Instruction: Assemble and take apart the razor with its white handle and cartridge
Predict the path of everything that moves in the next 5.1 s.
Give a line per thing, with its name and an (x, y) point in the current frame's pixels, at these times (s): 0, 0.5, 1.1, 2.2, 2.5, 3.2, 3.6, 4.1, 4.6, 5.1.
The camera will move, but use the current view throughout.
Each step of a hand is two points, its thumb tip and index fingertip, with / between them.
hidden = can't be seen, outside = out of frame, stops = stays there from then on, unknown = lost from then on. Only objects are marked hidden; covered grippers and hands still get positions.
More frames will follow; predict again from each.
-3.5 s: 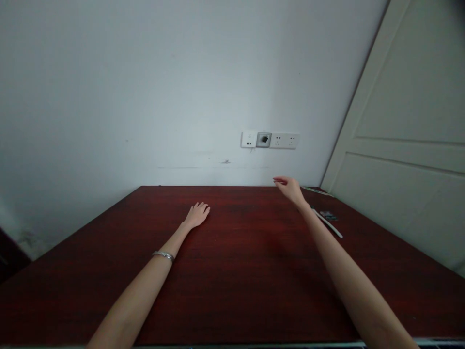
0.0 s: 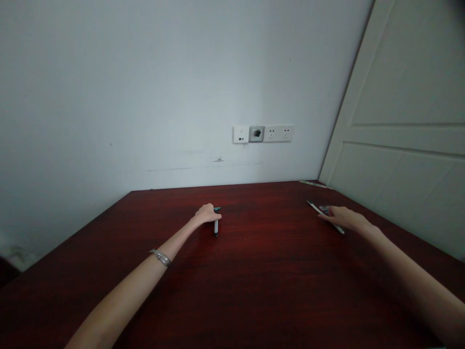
white toothbrush: (327, 218) (326, 217) (284, 213) (234, 225) stops
clear pack of spare cartridges: (325, 208) (325, 208) (325, 208) (325, 208) (325, 208) (328, 208) (298, 197) (257, 201) (249, 207) (244, 208)
left hand: (219, 217)/(213, 220) (219, 218)/(215, 220) (220, 218)/(215, 220) (222, 216)/(216, 220) (221, 207)/(215, 213) (233, 213)/(228, 218) (242, 214)/(242, 210) (245, 207)/(246, 201) (243, 203)/(245, 205) (240, 203)/(241, 204)

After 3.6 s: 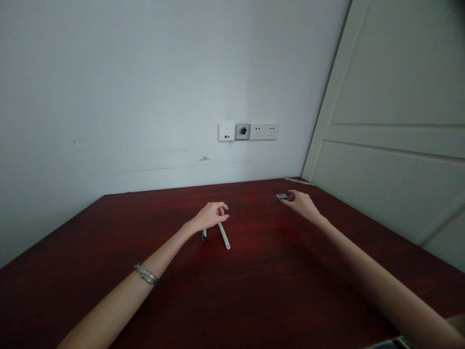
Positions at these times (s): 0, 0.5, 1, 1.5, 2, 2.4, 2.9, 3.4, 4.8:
clear pack of spare cartridges: (284, 197) (243, 204) (235, 211) (230, 212) (232, 215) (232, 215) stops
left hand: (228, 216)/(228, 212) (231, 209)/(232, 203) (229, 206)/(231, 207) (226, 205)/(226, 207) (217, 207)/(216, 210) (205, 214)/(199, 219) (206, 215)/(199, 223) (206, 219)/(199, 223) (204, 218)/(196, 226)
right hand: (283, 200)/(287, 192) (243, 210)/(245, 194) (234, 218)/(235, 201) (240, 223)/(235, 203) (238, 224)/(234, 211) (238, 222)/(233, 211) (229, 222)/(233, 217) (217, 232)/(225, 234) (231, 223)/(229, 208)

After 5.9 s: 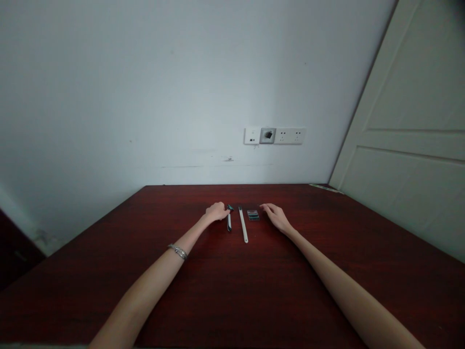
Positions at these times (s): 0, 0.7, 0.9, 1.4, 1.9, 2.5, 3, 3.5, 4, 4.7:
white and black razor handle: (229, 221) (230, 218) (231, 207) (238, 204) (242, 209) (243, 216) (243, 218) (244, 220) (246, 215) (245, 214)
green and black razor cartridge: (230, 207) (232, 207) (233, 194) (239, 186) (245, 192) (237, 200) (238, 203) (238, 204) (241, 198) (240, 198)
left hand: (230, 212)/(224, 219) (231, 218)/(226, 222) (235, 207)/(227, 214) (243, 204)/(232, 208) (240, 216)/(234, 221) (228, 185)/(243, 192) (231, 188)/(249, 196) (233, 189)/(250, 197) (232, 195)/(242, 190) (235, 201)/(242, 191)
right hand: (264, 205)/(260, 207) (266, 205)/(261, 208) (262, 205)/(259, 203) (244, 199)/(240, 196) (245, 203)/(244, 202) (243, 202)/(239, 210) (240, 205)/(242, 216) (239, 205)/(242, 217) (244, 201)/(242, 213) (243, 202)/(241, 214)

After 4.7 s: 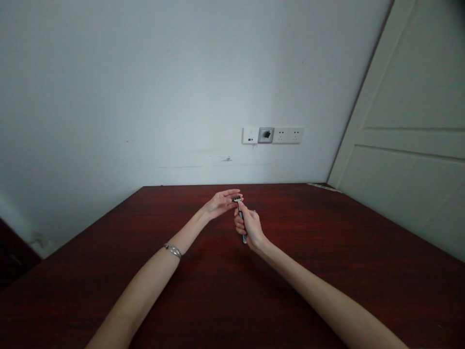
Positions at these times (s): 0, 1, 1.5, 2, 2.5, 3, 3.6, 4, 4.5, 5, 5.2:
white and black razor handle: (242, 215) (243, 214) (241, 214) (250, 210) (248, 212) (248, 212) (243, 207) (242, 204) (235, 203) (230, 202) (229, 203)
white toothbrush: (244, 239) (244, 239) (244, 239) (244, 239) (244, 239) (244, 239) (244, 239) (244, 239) (244, 239) (240, 221) (241, 223)
green and black razor cartridge: (237, 199) (239, 198) (237, 196) (224, 209) (223, 210) (223, 211) (223, 213) hidden hidden hidden hidden
left hand: (231, 202)/(239, 192) (236, 202)/(242, 194) (234, 199)/(239, 191) (230, 215)/(230, 210) (228, 217)/(226, 213) (229, 217)/(226, 213) (216, 200)/(217, 198) (236, 222)/(241, 215) (236, 211)/(238, 209) (231, 207)/(232, 205) (230, 208)/(232, 206)
right hand: (240, 203)/(237, 215) (242, 202)/(240, 213) (241, 204)/(238, 215) (250, 199)/(245, 208) (248, 201)/(243, 210) (248, 200)/(243, 210) (242, 203)/(240, 199) (240, 206)/(243, 203) (246, 201)/(244, 197) (239, 225)/(240, 215) (241, 226)/(240, 216)

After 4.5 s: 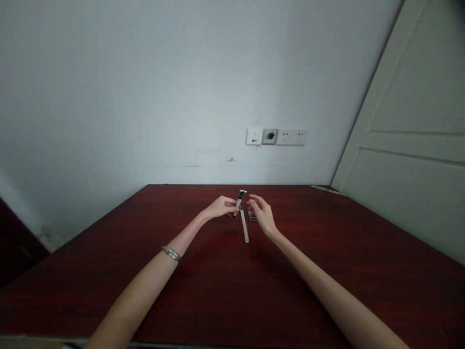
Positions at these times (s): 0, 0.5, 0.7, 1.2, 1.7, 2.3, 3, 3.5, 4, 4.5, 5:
white and black razor handle: (239, 203) (233, 202) (232, 203) (229, 200) (229, 202) (230, 204) (231, 204) (231, 204) (231, 205) stops
white toothbrush: (244, 225) (243, 221) (244, 223) (247, 202) (252, 187) (249, 195) (259, 195) (255, 194) (251, 198) (255, 193) (252, 197)
left hand: (240, 211)/(242, 209) (234, 207)/(236, 205) (233, 208)/(235, 205) (232, 207)/(232, 205) (229, 207)/(232, 201) (230, 206)/(233, 201) (231, 207)/(235, 201) (231, 207)/(234, 202) (231, 208)/(235, 202) (237, 212)/(235, 204) (241, 214)/(236, 207)
right hand: (249, 201)/(248, 197) (242, 225)/(243, 215) (244, 225)/(243, 216) (250, 209)/(248, 197) (266, 196)/(253, 186) (268, 199)/(252, 192) (272, 201)/(258, 192) (269, 202)/(256, 193) (268, 202)/(253, 195) (267, 203)/(256, 191) (262, 207)/(252, 195)

